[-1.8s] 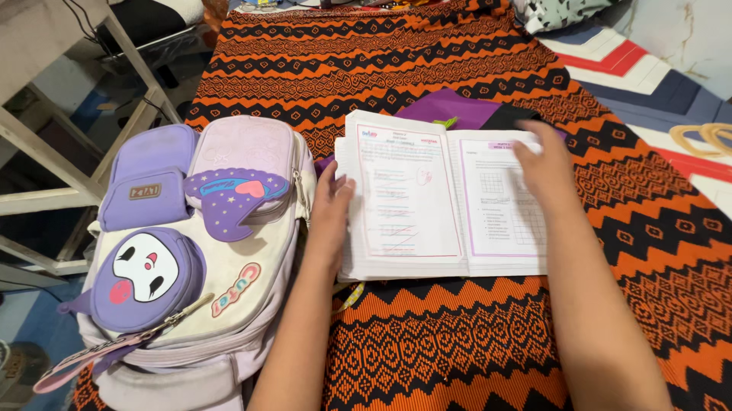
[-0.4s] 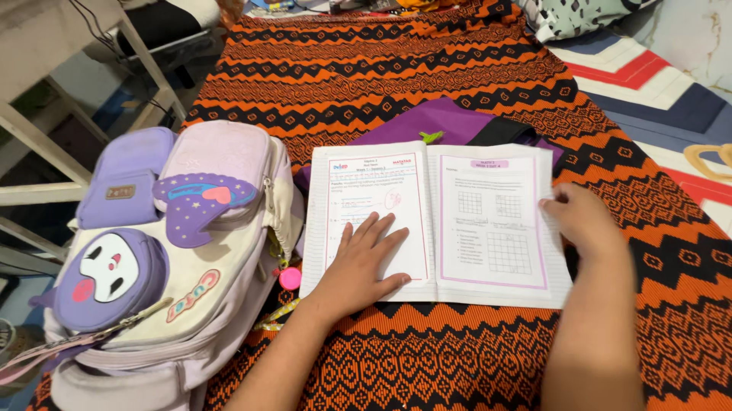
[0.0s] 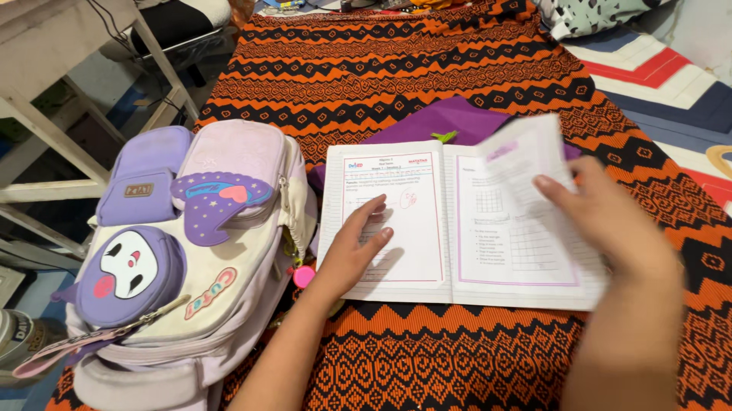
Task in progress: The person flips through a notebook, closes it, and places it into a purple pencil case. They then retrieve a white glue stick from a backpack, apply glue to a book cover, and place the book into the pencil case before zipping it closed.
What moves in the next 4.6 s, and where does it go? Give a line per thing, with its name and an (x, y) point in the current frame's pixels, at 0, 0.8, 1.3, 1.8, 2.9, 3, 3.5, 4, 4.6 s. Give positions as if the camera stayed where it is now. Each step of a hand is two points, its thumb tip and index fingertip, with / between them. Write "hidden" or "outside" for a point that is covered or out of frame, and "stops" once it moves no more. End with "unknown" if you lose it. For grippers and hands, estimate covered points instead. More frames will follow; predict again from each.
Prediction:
left hand: (390, 233)/(384, 198) (425, 297)/(429, 233) (424, 315)/(435, 244) (423, 313)/(434, 243) (371, 231)/(378, 189) (414, 272)/(417, 226) (409, 249)/(407, 212) (345, 210)/(359, 215) (444, 209)/(447, 196)
right hand: (541, 182)/(558, 181) (538, 195)/(554, 176) (567, 198)/(576, 202) (577, 191)/(581, 191) (560, 199)/(575, 186) (558, 202)/(576, 185) (553, 178)/(561, 179) (440, 215)/(434, 199) (564, 182)/(522, 192)

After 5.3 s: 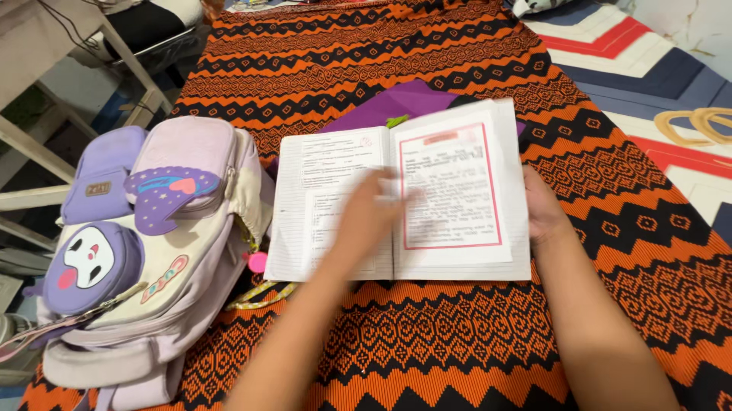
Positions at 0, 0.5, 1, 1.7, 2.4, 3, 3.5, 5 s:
black-covered notebook with pasted worksheets: (395, 202) (413, 204) (406, 203) (425, 201) (409, 201) (397, 204) (395, 197) (403, 205)
left hand: (416, 199)/(391, 177) (480, 171)/(473, 150) (537, 207)/(500, 165) (425, 148)/(432, 157) (480, 260)/(495, 195) (479, 200)/(467, 171) (485, 190)/(462, 178) (414, 163)/(419, 159)
right hand: (503, 171)/(483, 170) (534, 154)/(486, 144) (537, 156)/(494, 156) (543, 162)/(521, 160) (527, 171)/(492, 164) (502, 185)/(509, 162) (516, 168)/(465, 160) (456, 190)/(455, 158)

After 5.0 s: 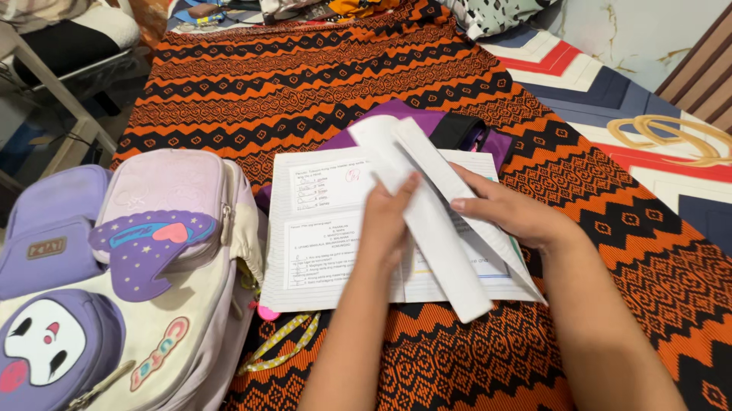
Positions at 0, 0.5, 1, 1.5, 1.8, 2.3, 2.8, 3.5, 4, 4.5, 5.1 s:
black-covered notebook with pasted worksheets: (403, 225) (390, 226) (395, 221) (400, 207) (406, 200) (409, 206) (400, 198) stops
left hand: (411, 181)/(412, 176) (465, 206)/(426, 182) (414, 185)/(413, 189) (302, 175)/(306, 175) (304, 201)/(289, 212) (278, 175)/(300, 185) (290, 201)/(294, 209) (298, 205)/(295, 199) (291, 200)/(287, 193) (303, 212)/(262, 176) (272, 191)/(297, 193)
right hand: (459, 205)/(448, 171) (501, 169)/(463, 180) (488, 194)/(478, 191) (510, 176)/(504, 165) (509, 174)/(532, 152) (371, 248)/(365, 204) (490, 204)/(520, 191) (461, 201)/(513, 184) (446, 206)/(459, 166) (456, 213)/(503, 180) (465, 205)/(517, 172)

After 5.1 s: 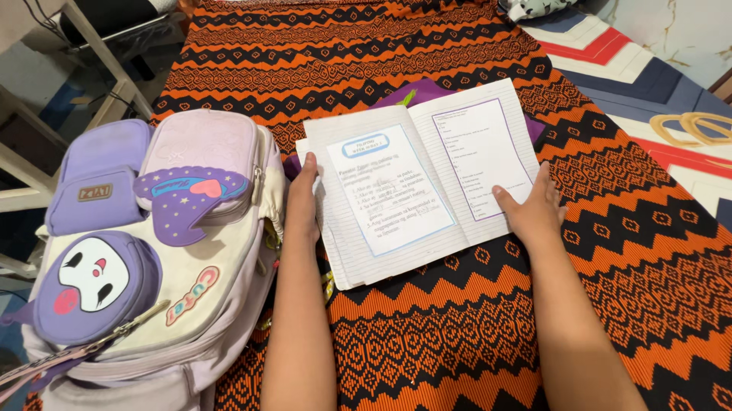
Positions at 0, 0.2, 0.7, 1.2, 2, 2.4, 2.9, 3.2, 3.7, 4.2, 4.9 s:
black-covered notebook with pasted worksheets: (429, 182) (430, 182) (432, 182) (433, 184) (432, 184) (436, 190) (425, 187) (454, 156) (416, 164) (462, 162) (442, 165)
left hand: (306, 157)/(329, 163) (329, 166)/(336, 168) (301, 159)/(327, 163) (343, 178)/(321, 160) (422, 203)/(396, 164) (309, 148)/(341, 135) (330, 175)/(319, 131) (428, 183)/(417, 163) (380, 165)/(388, 165) (377, 162)/(379, 167) (350, 153)/(348, 167)
right hand: (495, 189)/(554, 161) (489, 191)/(530, 158) (482, 188)/(543, 156) (477, 196)/(537, 162) (503, 176)/(510, 177) (425, 259)/(403, 230) (551, 168)/(544, 170) (544, 152)/(543, 147) (418, 197)/(432, 158) (601, 163)/(626, 131) (487, 172)/(485, 153)

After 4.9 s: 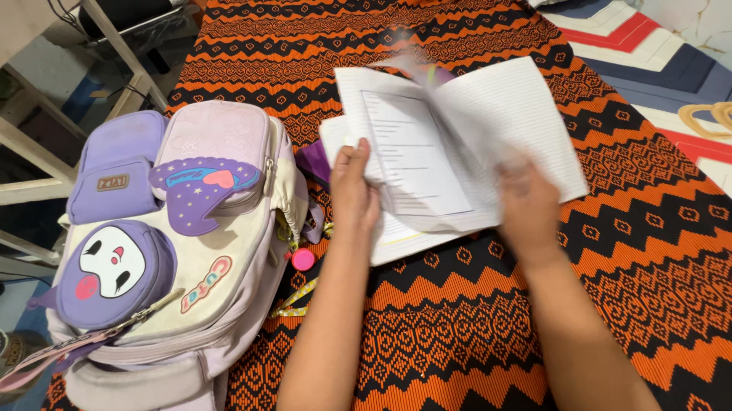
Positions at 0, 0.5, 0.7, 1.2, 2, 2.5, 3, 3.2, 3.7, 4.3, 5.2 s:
left hand: (361, 146)/(359, 159) (351, 172)/(335, 150) (350, 169)/(334, 150) (399, 142)/(391, 125) (351, 170)/(342, 149) (348, 173)/(334, 139) (354, 150)/(366, 161) (356, 156)/(367, 159) (424, 207)/(401, 156) (344, 156)/(323, 132) (354, 144)/(355, 128)
right hand: (502, 164)/(501, 145) (585, 173)/(588, 164) (587, 171)/(589, 162) (506, 164)/(477, 153) (621, 159)/(597, 152) (598, 155)/(581, 147) (466, 165)/(445, 166) (420, 195)/(414, 189) (602, 165)/(595, 168) (601, 164)/(592, 166) (497, 160)/(468, 157)

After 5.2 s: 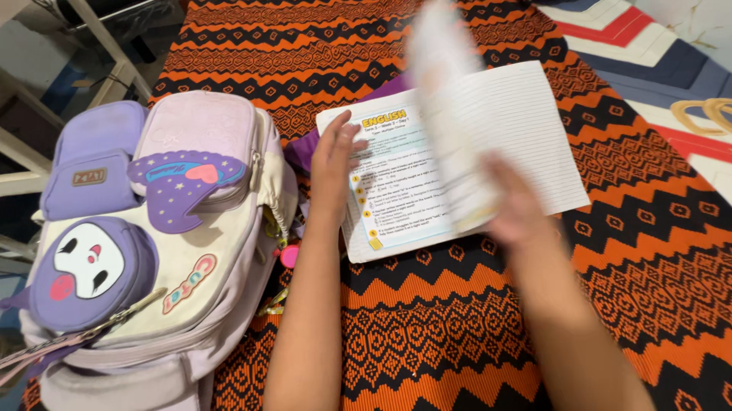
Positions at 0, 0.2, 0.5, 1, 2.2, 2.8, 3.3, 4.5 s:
black-covered notebook with pasted worksheets: (450, 163) (452, 162) (458, 160) (459, 164) (457, 168) (415, 174) (407, 176) (402, 181)
left hand: (346, 136)/(348, 119) (354, 143)/(342, 122) (350, 158)/(339, 129) (349, 159)/(340, 131) (351, 153)/(357, 156) (344, 152)/(356, 161) (341, 155)/(356, 159) (404, 158)/(393, 120)
right hand: (493, 154)/(464, 151) (444, 175)/(425, 172) (598, 149)/(601, 159) (599, 163)/(596, 164) (578, 168)/(589, 162) (462, 173)/(448, 166) (443, 189)/(433, 188) (438, 176)/(431, 152)

